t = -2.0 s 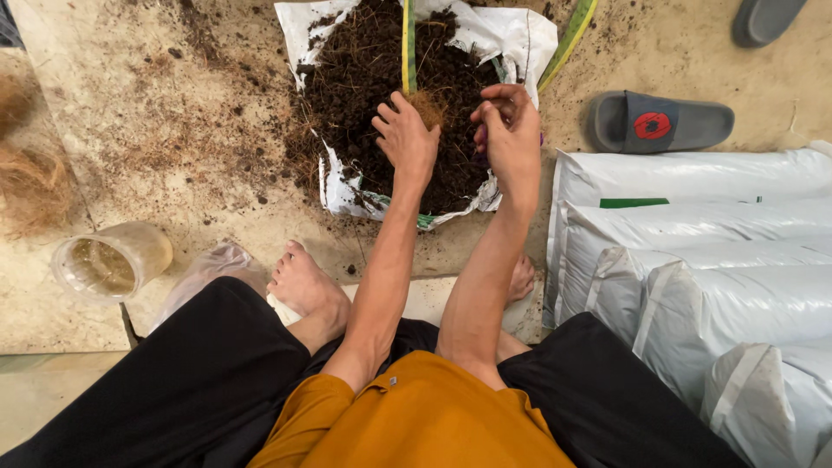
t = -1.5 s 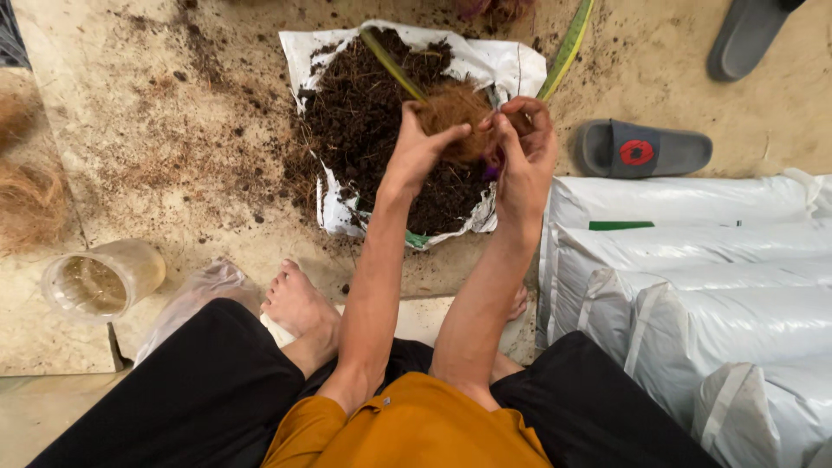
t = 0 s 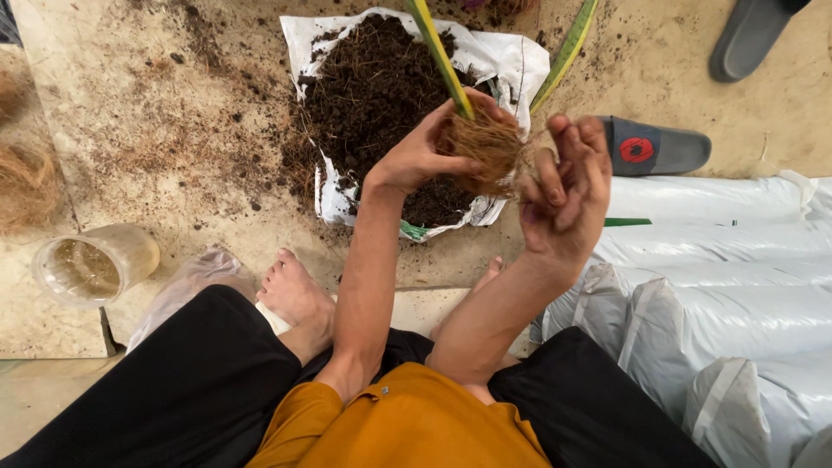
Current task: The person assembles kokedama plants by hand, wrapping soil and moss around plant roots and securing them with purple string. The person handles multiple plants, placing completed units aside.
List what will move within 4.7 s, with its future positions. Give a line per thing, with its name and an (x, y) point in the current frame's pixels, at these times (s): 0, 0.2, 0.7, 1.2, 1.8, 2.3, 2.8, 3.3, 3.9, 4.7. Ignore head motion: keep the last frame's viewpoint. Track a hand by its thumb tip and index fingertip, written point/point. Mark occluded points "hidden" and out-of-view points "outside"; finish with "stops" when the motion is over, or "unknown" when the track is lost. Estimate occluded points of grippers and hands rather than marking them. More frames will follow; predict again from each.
coir-wrapped kokedama with yellow-edged leaf: (485, 147) (488, 132) (490, 112) (473, 106) (454, 142) (456, 156) (450, 148) (465, 89) (452, 111) (470, 126)
bundle of purple string: hidden (518, 139) (502, 141) (487, 142) (450, 225) (462, 201) (474, 177) (487, 152) (518, 181) (523, 168)
left hand: (477, 171)/(490, 101) (502, 161)/(505, 101) (466, 112)/(470, 80) (426, 85)/(484, 90) (412, 95)/(446, 105) (424, 115)/(428, 128) (407, 105)/(426, 112) (449, 103)/(450, 78) (460, 131)/(446, 81) (479, 120)/(486, 88)
right hand: (582, 139)/(585, 134) (525, 139)/(530, 141) (467, 169)/(477, 160) (482, 170)/(487, 159) (500, 165)/(503, 166) (505, 153)/(513, 153) (521, 157)/(524, 151) (501, 128)/(506, 117) (503, 164)/(504, 154) (493, 150)/(506, 140)

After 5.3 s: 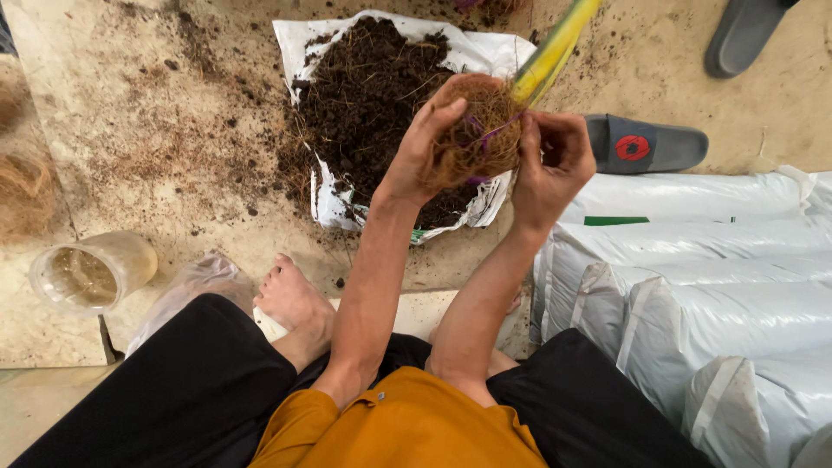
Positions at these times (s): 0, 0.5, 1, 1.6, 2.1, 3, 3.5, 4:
coir-wrapped kokedama with yellow-edged leaf: (476, 130) (474, 109) (492, 96) (442, 81) (463, 155) (445, 85) (464, 99) (457, 126)
bundle of purple string: (492, 162) (471, 167) (485, 164) (456, 160) (499, 187) (451, 166) (521, 174) hidden
left hand: (461, 104)/(491, 85) (451, 100)/(488, 77) (481, 122)/(482, 61) (478, 105)/(429, 45) (460, 173)/(484, 115) (471, 123)/(414, 42) (465, 131)/(454, 49) (477, 165)/(466, 97)
right hand: (522, 115)/(531, 116) (525, 110)/(532, 109) (525, 104)/(527, 96) (480, 151)/(481, 140) (497, 136)/(519, 130) (476, 148)/(475, 142) (486, 154)/(495, 143) (503, 132)/(508, 132)

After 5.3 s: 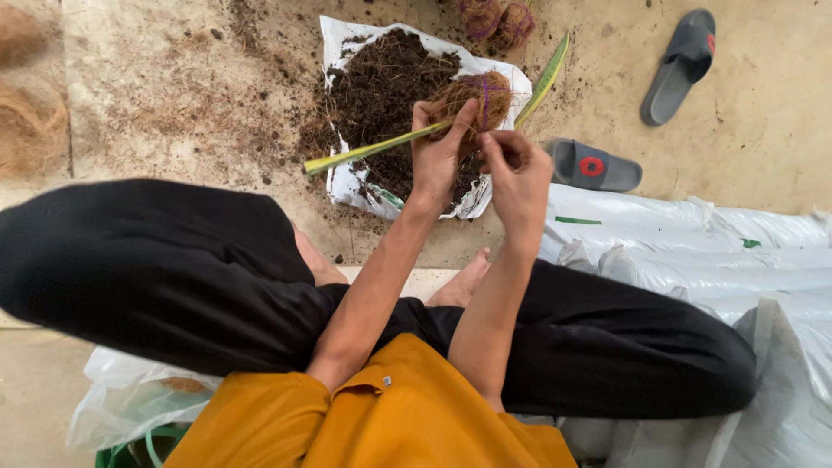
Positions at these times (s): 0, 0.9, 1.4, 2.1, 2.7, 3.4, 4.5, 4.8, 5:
coir-wrapped kokedama with yellow-edged leaf: (476, 105) (463, 135) (480, 152) (489, 150) (463, 145) (465, 119) (466, 135) (466, 153) (473, 155)
bundle of purple string: hidden (512, 180) hidden hidden (486, 178) (499, 166) (491, 187) (488, 193) (480, 189)
left hand: (468, 110)/(448, 112) (430, 96)/(471, 109) (477, 134)/(491, 122) (474, 146)/(500, 117) (480, 146)/(474, 125) (429, 104)/(445, 97) (453, 124)/(465, 103) (472, 149)/(481, 126) (483, 172)/(486, 126)
right hand: (484, 137)/(482, 135) (512, 143)/(501, 152) (517, 137)/(510, 159) (527, 129)/(518, 149) (514, 137)/(499, 138) (463, 161)/(463, 156) (512, 144)/(508, 171) (528, 148)/(515, 147) (521, 149)/(515, 140)

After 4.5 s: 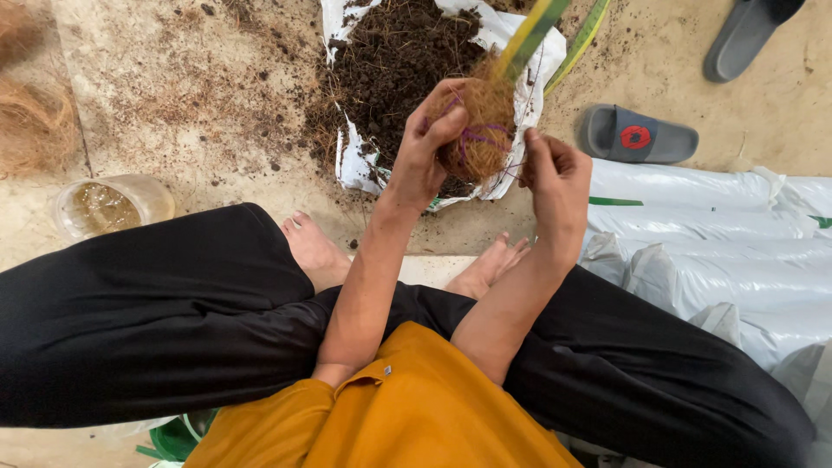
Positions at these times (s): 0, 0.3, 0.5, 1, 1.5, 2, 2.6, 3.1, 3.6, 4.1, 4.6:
coir-wrapped kokedama with yellow-edged leaf: (476, 130) (477, 150) (485, 150) (480, 132) (468, 102) (453, 94) (452, 96) (466, 110) (489, 147) (490, 160) (477, 120)
bundle of purple string: (505, 185) (503, 191) (494, 186) (489, 170) (466, 148) (500, 196) (498, 212) (501, 206) (498, 206) (494, 204) (492, 208)
left hand: (460, 121)/(477, 91) (483, 147)/(495, 118) (496, 171)/(500, 117) (501, 151)/(486, 100) (467, 112)/(462, 74) (392, 86)/(461, 69) (398, 86)/(462, 77) (442, 97)/(463, 79) (503, 168)/(507, 114) (501, 158)/(510, 129) (488, 121)/(478, 87)
right hand: (531, 136)/(527, 165) (550, 141)/(535, 140) (541, 142)/(535, 130) (522, 140)/(548, 129) (488, 144)/(516, 133) (493, 151)/(488, 154) (485, 155)/(478, 163) (526, 138)/(516, 145) (538, 133)/(531, 131) (545, 132)/(548, 143) (508, 144)/(502, 146)

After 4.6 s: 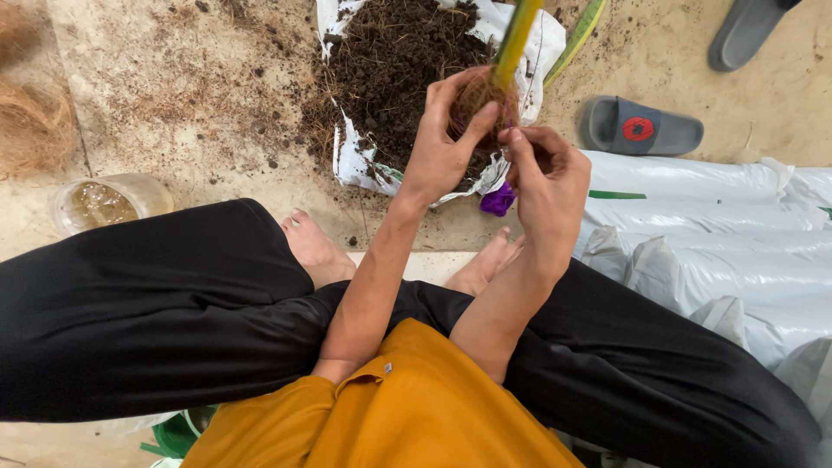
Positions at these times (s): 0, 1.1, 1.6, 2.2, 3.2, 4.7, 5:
coir-wrapped kokedama with yellow-edged leaf: (482, 109) (499, 143) (483, 114) (481, 89) (458, 98) (464, 127) (473, 144)
bundle of purple string: (497, 200) (509, 197) (510, 199) (500, 204) hidden (540, 215) (540, 215)
left hand: (494, 110)/(483, 75) (504, 131)/(512, 109) (509, 135)/(493, 93) (487, 107)/(469, 60) (450, 93)/(452, 77) (434, 102)/(466, 103) (460, 119)/(483, 124)
right hand: (514, 134)/(508, 135) (542, 122)/(534, 116) (546, 128)/(533, 129) (493, 134)/(487, 135) (496, 141)/(509, 161) (502, 106)/(468, 104) (557, 120)/(491, 113)

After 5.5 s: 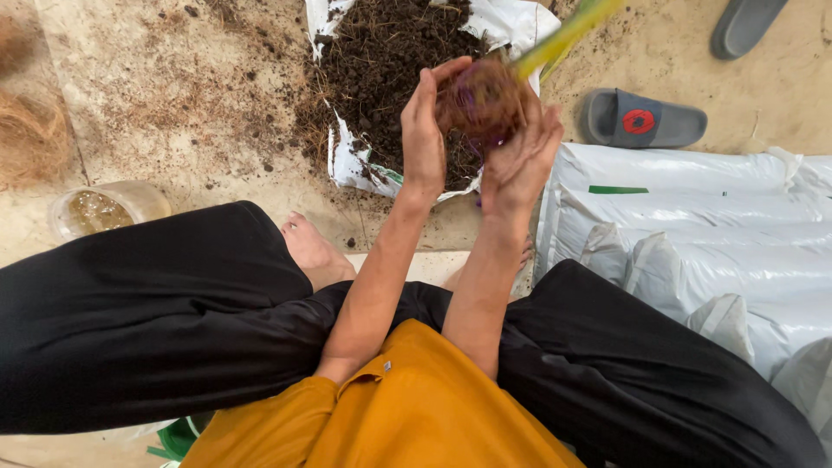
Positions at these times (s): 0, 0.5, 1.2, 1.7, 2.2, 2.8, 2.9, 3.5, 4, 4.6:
coir-wrapped kokedama with yellow-edged leaf: (484, 101) (477, 101) (467, 106) (463, 101) (477, 75) (485, 53) (494, 14) outside stops
left hand: (433, 79)/(469, 70) (430, 80)/(484, 83) (431, 91)/(448, 75) (445, 95)/(451, 78) (462, 68)/(453, 51) (471, 41)/(468, 35) (474, 27)/(473, 8) (482, 63)/(487, 44) (498, 84)/(499, 73) (525, 77)/(524, 56)
right hand: (567, 113)/(522, 75) (512, 105)/(517, 86) (499, 110)/(493, 97) (483, 92)/(475, 91) (505, 68)/(480, 64) (503, 45)/(490, 46) (504, 47)/(507, 36) (493, 115)/(513, 109) (497, 93)/(512, 86) (492, 99)/(512, 90)

